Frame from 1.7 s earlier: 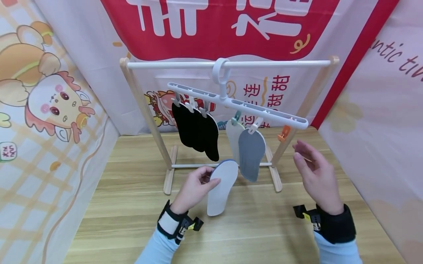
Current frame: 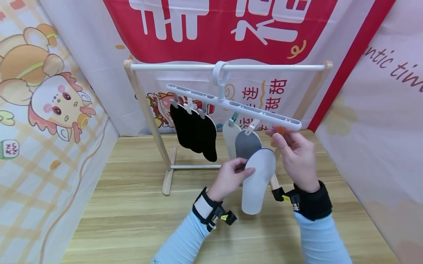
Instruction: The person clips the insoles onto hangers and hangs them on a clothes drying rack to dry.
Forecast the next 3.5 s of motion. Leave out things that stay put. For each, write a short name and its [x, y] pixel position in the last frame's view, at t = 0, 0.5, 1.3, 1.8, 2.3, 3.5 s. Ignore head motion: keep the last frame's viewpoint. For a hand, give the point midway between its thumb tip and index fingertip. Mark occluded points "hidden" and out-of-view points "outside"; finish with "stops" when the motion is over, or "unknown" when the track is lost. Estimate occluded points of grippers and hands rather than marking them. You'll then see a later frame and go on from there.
light gray insole: [258, 180] [263, 179] [265, 178] [266, 177] [267, 174] [268, 166]
left hand: [251, 166] [255, 164] [259, 162] [260, 161] [253, 165] [230, 171]

